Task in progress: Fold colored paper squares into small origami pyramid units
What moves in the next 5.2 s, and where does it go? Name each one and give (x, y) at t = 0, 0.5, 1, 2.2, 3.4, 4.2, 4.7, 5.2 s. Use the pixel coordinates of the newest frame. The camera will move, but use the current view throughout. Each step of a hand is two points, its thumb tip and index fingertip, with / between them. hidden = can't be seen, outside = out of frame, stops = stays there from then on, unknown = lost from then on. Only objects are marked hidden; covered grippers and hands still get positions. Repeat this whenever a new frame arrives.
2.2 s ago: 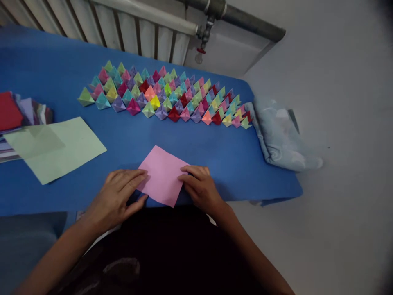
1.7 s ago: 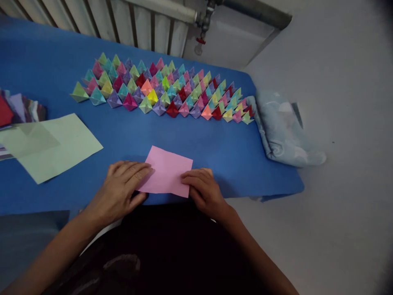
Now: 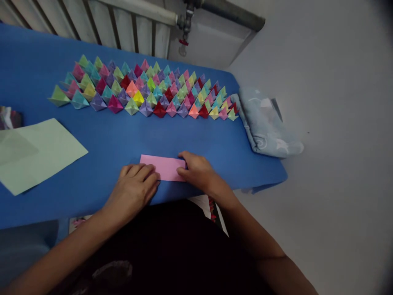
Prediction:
pink paper square: (163, 168) (157, 170) (155, 170) (154, 166) (153, 166) (154, 166) stops
left hand: (158, 180)/(159, 176) (161, 186)/(166, 181) (158, 186)/(163, 185) (159, 178)/(156, 178) (159, 175)/(154, 181) (154, 176)/(162, 170) (141, 192)/(156, 181) (158, 188)/(159, 181)
right hand: (181, 167)/(176, 158) (173, 173)/(169, 163) (181, 180)/(172, 176) (180, 174)/(178, 175) (179, 172)/(179, 177) (181, 172)/(180, 174) (181, 174)/(173, 175) (175, 183)/(171, 175)

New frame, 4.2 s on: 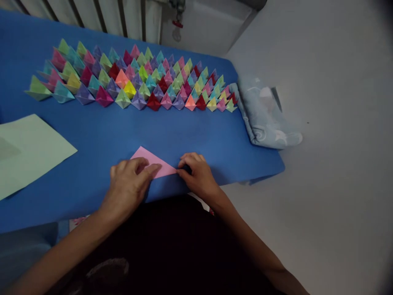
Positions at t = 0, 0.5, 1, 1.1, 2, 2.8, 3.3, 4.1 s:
pink paper square: (150, 163) (149, 165) (151, 166) (150, 167) (152, 171) (157, 172) (155, 170) (154, 166)
left hand: (151, 173)/(159, 166) (138, 190)/(153, 178) (156, 185)/(156, 178) (156, 184)/(158, 178) (133, 167)/(132, 159) (149, 181)/(156, 180) (155, 182)/(158, 181) (153, 176)/(154, 178)
right hand: (179, 168)/(178, 170) (179, 170)/(170, 171) (173, 180)/(169, 171) (171, 183)/(168, 173) (153, 166)/(146, 155) (174, 172)/(166, 168) (177, 170)/(170, 172) (175, 168)/(173, 169)

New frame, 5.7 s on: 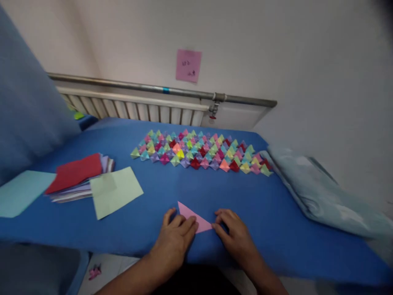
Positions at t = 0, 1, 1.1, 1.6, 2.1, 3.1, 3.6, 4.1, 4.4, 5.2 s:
left hand: (192, 232)/(199, 224) (192, 227)/(197, 226) (191, 227)/(197, 226) (190, 226)/(198, 225) (189, 223)/(196, 222) (188, 226)/(198, 224) (188, 225)/(198, 223) (188, 225)/(198, 223) (184, 227)/(194, 222) (186, 230)/(192, 222)

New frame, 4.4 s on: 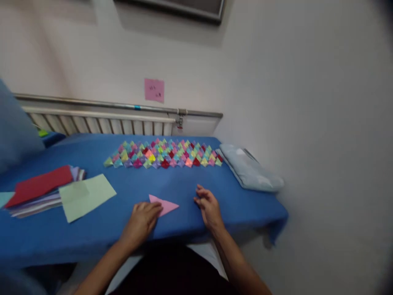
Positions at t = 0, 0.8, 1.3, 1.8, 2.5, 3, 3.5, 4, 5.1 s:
right hand: (198, 202)/(200, 196) (199, 201)/(202, 194) (198, 198)/(202, 192) (200, 195)/(202, 192) (172, 217)/(170, 211) (173, 225)/(169, 213) (172, 205)/(171, 202) (171, 205)/(173, 208) (171, 210)/(169, 214)

